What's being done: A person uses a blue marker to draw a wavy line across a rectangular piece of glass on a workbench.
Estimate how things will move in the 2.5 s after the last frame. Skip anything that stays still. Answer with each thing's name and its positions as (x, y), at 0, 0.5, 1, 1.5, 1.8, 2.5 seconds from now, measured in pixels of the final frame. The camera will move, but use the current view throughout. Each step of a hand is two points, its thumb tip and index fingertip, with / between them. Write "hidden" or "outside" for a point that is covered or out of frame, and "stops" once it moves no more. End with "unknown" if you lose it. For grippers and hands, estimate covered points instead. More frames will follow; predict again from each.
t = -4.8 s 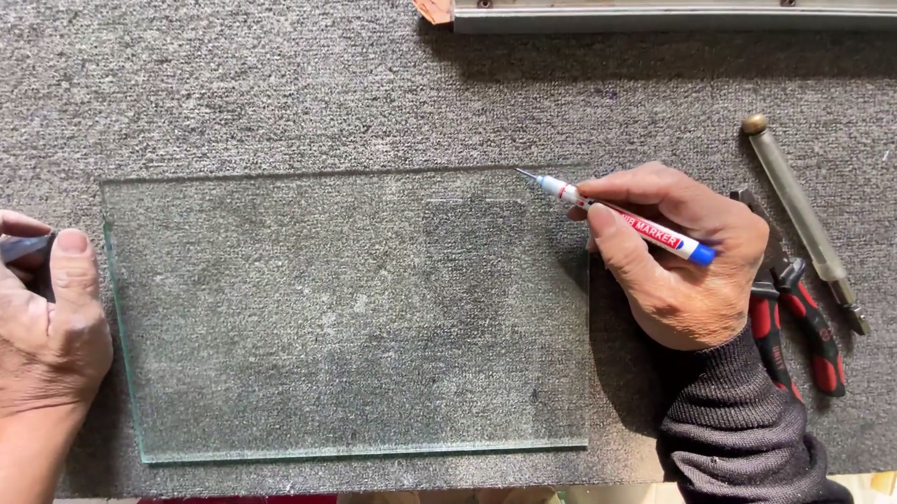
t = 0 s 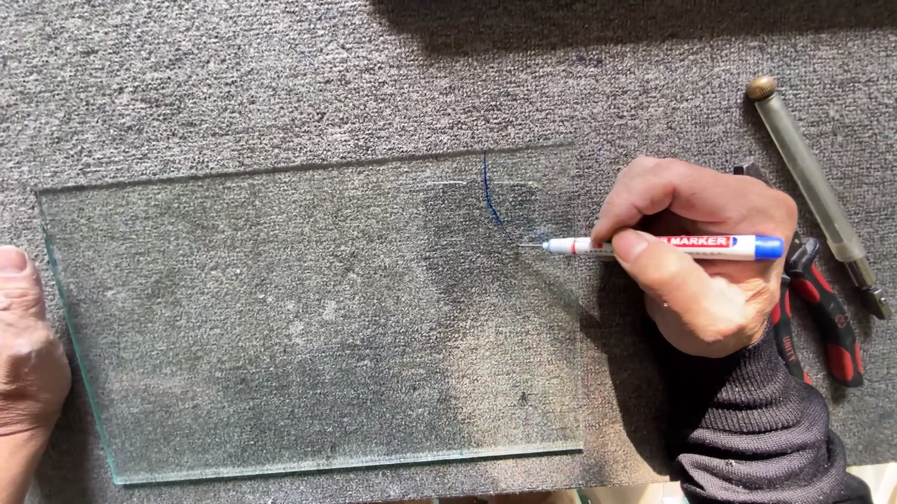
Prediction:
white marker with blue end: (656, 246) (648, 240) (690, 261) (675, 298) stops
right hand: (619, 238)/(604, 239) (617, 231)/(598, 234) (652, 254)/(636, 265) (649, 279)/(601, 278) (647, 285)/(606, 290) (649, 281)/(610, 285)

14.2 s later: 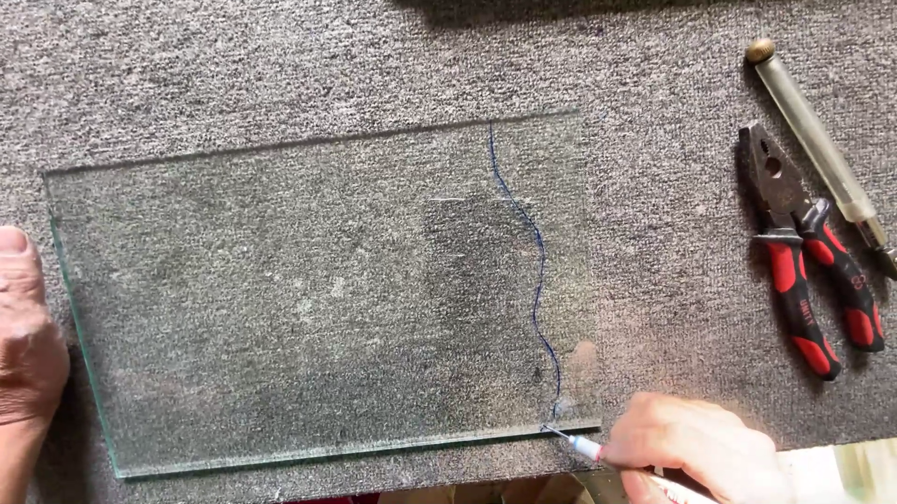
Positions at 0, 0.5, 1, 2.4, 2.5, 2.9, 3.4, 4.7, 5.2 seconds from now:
white marker with blue end: (652, 479) (655, 429) outside (676, 451) (666, 448) (662, 454) (662, 451) (665, 481) (662, 489)
translucent blue marker cap: hidden outside outside (229, 172) (232, 174) (229, 174) (241, 186) (250, 199) (249, 201)
right hand: (614, 460)/(603, 460) (652, 432)/(638, 422) (684, 475)/(673, 445) (638, 418)/(630, 404) (629, 416)/(621, 406) (626, 418)/(616, 410) (621, 418)/(612, 408) (618, 438)/(607, 442) (614, 450)/(604, 455)

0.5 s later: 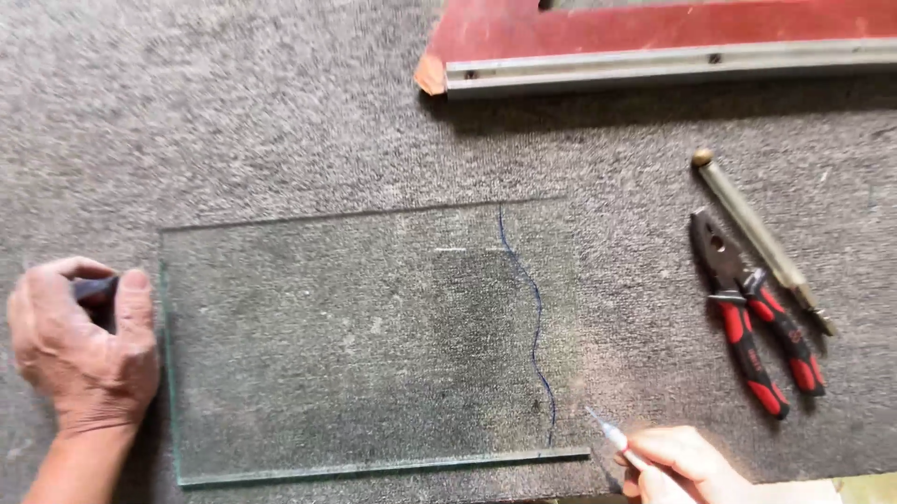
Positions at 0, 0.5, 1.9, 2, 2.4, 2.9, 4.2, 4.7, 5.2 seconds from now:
white marker with blue end: (645, 468) outside (651, 473) (643, 471) (638, 473) (639, 472) (643, 499) outside outside
translucent blue marker cap: (94, 288) (88, 300) (304, 235) (306, 236) (306, 237) (312, 245) (319, 256) stops
left hand: (136, 276)/(97, 279) (123, 283)/(89, 285) (332, 238)/(312, 224) (336, 240)/(313, 225) (338, 241)/(312, 224) (341, 243)/(316, 223) (353, 252)/(316, 229) stops
right hand: (642, 471)/(630, 461) (663, 501)/(654, 474) (619, 444)/(614, 432) (612, 442)/(606, 433) (609, 442)/(601, 435) (605, 442)/(598, 434) (603, 461)/(594, 464) (600, 471)/(592, 475) (591, 479)/(583, 484)

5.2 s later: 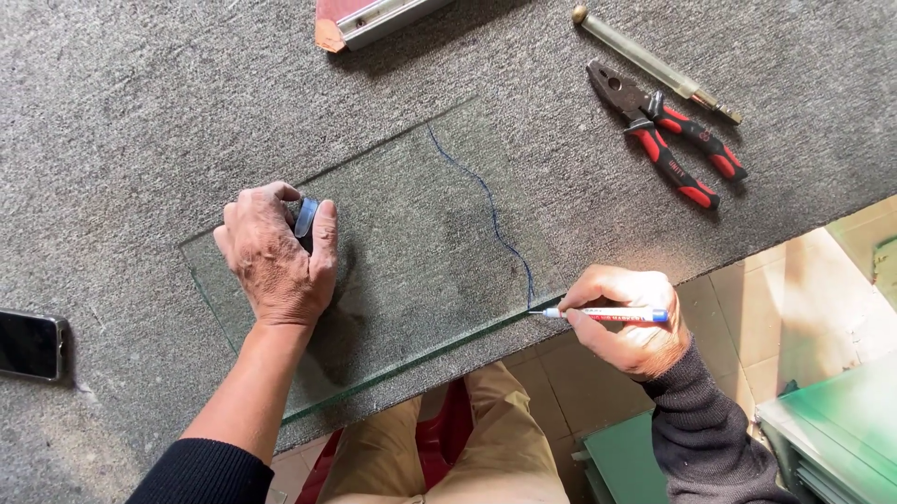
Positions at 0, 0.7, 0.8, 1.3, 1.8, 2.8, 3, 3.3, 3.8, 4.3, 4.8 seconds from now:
white marker with blue end: (603, 314) (681, 469) (680, 484) (557, 457) (546, 496) (688, 291) (675, 271) (657, 267) (589, 218) (573, 180) (508, 94)
translucent blue marker cap: (306, 217) (290, 237) (300, 302) (188, 344) (203, 333) (201, 402) (208, 398) (209, 396) hidden hidden hidden
left hand: (332, 207)/(295, 199) (307, 241)/(302, 237) (311, 303)/(312, 300) (208, 331)/(200, 325) (242, 318)/(210, 313) (211, 363)/(195, 383) (215, 358)/(207, 381) (221, 354)/(208, 373) (263, 264)/(243, 284) stops
right hand: (570, 306)/(564, 311) (664, 444)/(651, 435) (666, 457)/(648, 452) (549, 437)/(542, 422) (535, 471)/(533, 453) (670, 290)/(658, 274) (663, 272)/(647, 256) (648, 266)/(636, 263) (576, 215)/(566, 208) (561, 176)/(555, 168) (484, 100)/(484, 93)

